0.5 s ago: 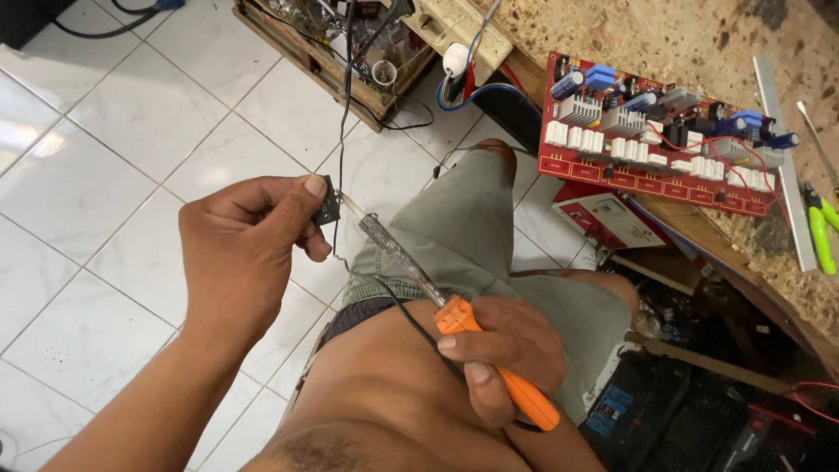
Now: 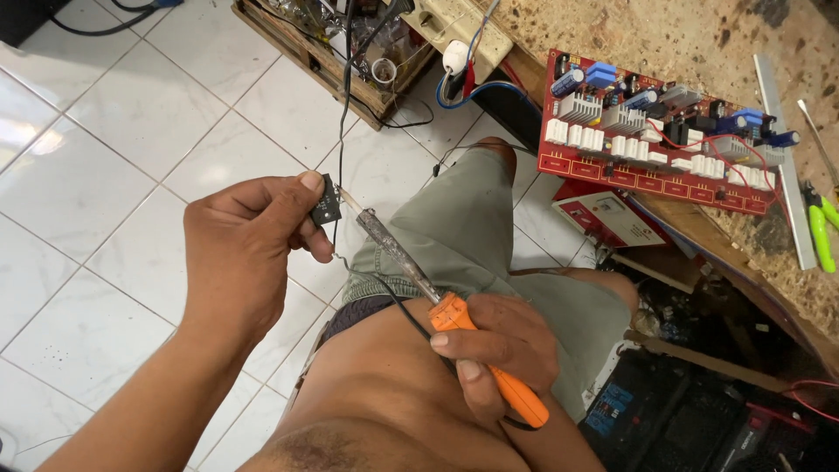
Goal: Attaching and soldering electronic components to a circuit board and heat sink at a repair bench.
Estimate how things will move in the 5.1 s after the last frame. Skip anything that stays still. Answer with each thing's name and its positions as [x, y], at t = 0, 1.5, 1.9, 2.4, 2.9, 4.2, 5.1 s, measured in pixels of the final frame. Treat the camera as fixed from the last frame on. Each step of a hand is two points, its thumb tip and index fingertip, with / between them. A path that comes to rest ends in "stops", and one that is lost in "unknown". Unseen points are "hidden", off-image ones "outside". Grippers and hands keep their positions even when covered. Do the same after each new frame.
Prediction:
orange-handled soldering iron: [447, 309] [454, 294] [464, 301] [478, 295] [477, 318] [467, 317] [457, 305]
black power transistor: [326, 201] [327, 190] [333, 192] [341, 193] [336, 185] [341, 185] [335, 178]
left hand: [319, 175]/[324, 210] [313, 174]/[323, 195] [321, 180]/[330, 187] [346, 210]/[341, 185] [343, 206]/[334, 179] [345, 206]/[341, 179] [341, 203]/[329, 171]
right hand: [474, 355]/[440, 338] [473, 339]/[442, 318] [487, 342]/[454, 326] [502, 345]/[472, 320] [508, 371]/[471, 346] [493, 367]/[461, 346] [477, 350]/[448, 335]

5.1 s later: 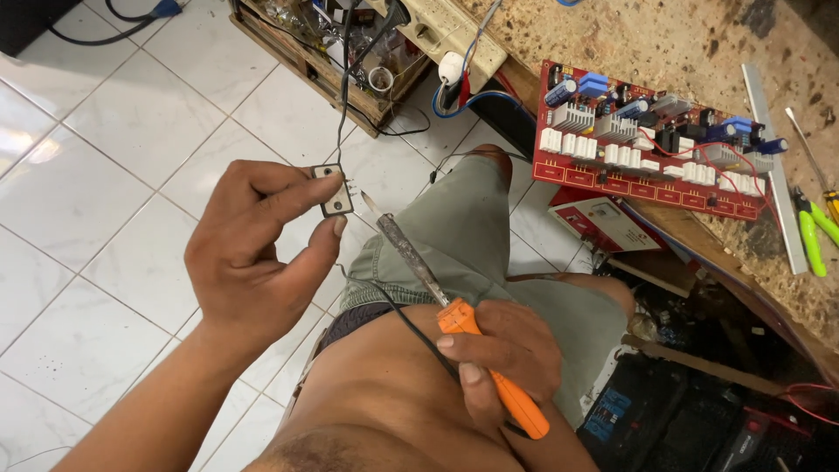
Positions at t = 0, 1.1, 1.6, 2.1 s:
orange-handled soldering iron: [454, 313] [539, 167] outside hidden
black power transistor: [333, 189] [314, 186] [380, 196] hidden
left hand: [339, 213]/[327, 183] [292, 167]/[317, 188] [394, 209]/[392, 191] [515, 227]/[507, 236]
right hand: [474, 358]/[445, 343] [530, 225]/[522, 192] outside [626, 2]/[632, 14]

